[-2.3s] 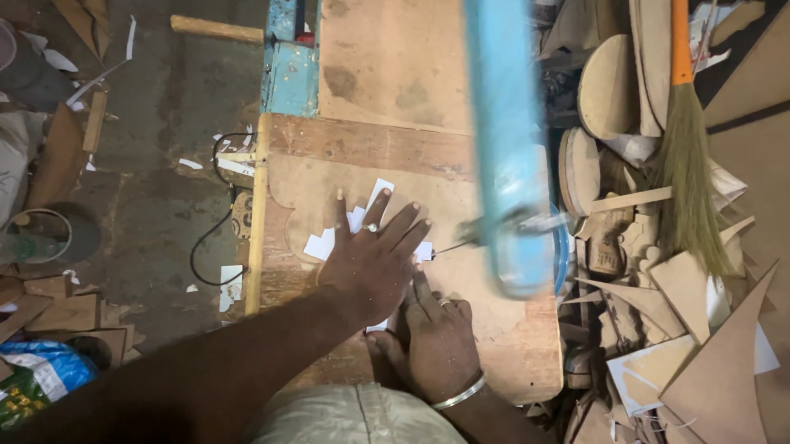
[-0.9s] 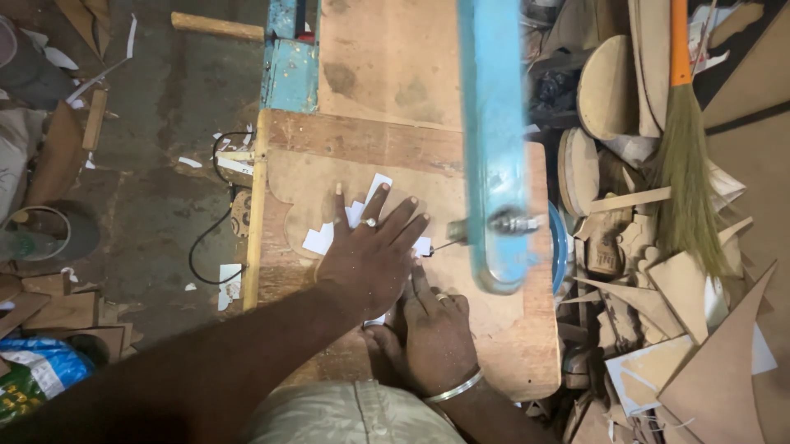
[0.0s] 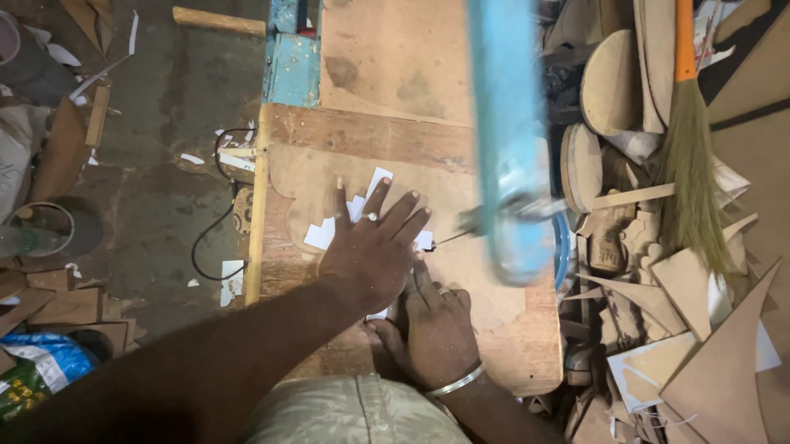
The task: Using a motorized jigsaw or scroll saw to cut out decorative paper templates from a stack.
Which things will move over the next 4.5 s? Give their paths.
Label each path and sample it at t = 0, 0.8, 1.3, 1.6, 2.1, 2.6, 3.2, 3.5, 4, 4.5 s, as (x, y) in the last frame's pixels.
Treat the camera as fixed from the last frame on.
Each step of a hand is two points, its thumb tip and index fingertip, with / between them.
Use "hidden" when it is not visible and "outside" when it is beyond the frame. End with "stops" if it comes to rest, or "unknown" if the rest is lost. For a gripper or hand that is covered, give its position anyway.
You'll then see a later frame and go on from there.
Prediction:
white stepped template piece: (401, 271) (400, 271) (401, 269) (401, 270) (400, 269) (399, 267) (390, 287) (396, 289) (374, 297) (376, 300)
white jagged offcut: (351, 218) (348, 218) (350, 216) (350, 216) (350, 215) (348, 215) (337, 234) (333, 250) (305, 262) (229, 267)
left hand: (413, 256)/(424, 207) (411, 254)/(423, 207) (413, 254)/(423, 207) (413, 255)/(422, 207) (410, 254)/(423, 206) (411, 256)/(421, 206) (390, 268)/(397, 226) (379, 287)/(388, 242) (307, 291)/(288, 239) (229, 289)/(199, 248)
right hand: (373, 327)/(406, 271) (373, 324)/(407, 271) (373, 322)/(406, 268) (372, 322)/(406, 269) (374, 324)/(407, 266) (376, 322)/(407, 266) (382, 342)/(404, 281) (400, 353)/(409, 299) (405, 337)/(408, 306) (419, 327)/(421, 311)

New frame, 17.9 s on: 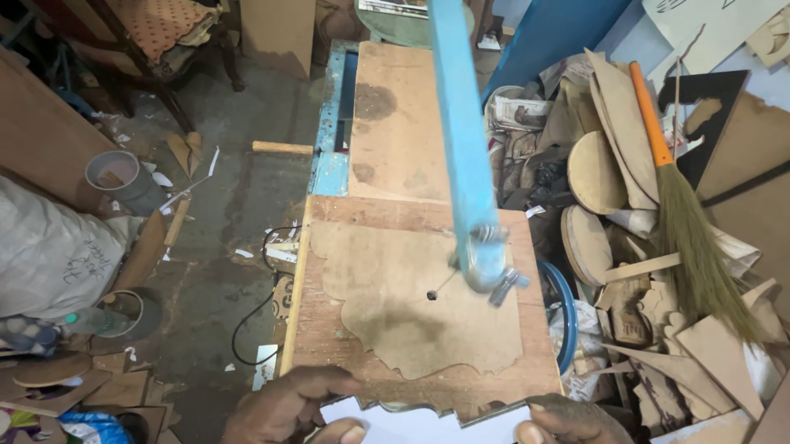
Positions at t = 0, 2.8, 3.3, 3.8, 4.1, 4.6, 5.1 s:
white stepped template piece: (432, 430) (432, 424) (430, 425) (428, 425) (423, 422) (420, 422) (417, 419)
left hand: (353, 415)/(343, 386) (355, 419)/(336, 412) (353, 418)/(335, 413) (353, 411)/(337, 407) (349, 406)/(336, 393) (348, 405)/(337, 394) (349, 403)/(344, 377)

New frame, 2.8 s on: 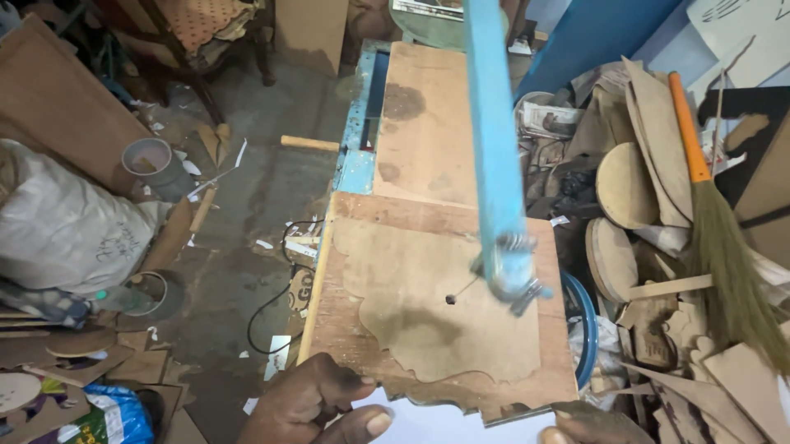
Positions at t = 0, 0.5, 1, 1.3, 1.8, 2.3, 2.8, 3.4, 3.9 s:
white stepped template piece: (451, 427) (448, 428) (444, 428) (440, 424) (436, 423) (434, 420) (429, 395) (430, 357) (432, 355)
white stepped template piece: hidden hidden hidden hidden hidden hidden (359, 385) (371, 238) (408, 208)
left hand: (373, 414)/(354, 406) (371, 413)/(354, 406) (372, 406)/(356, 400) (369, 400)/(357, 387) (369, 400)/(358, 387) (370, 397)/(365, 372) (343, 355)/(355, 334) (355, 242)/(355, 237) (400, 267)/(402, 235)

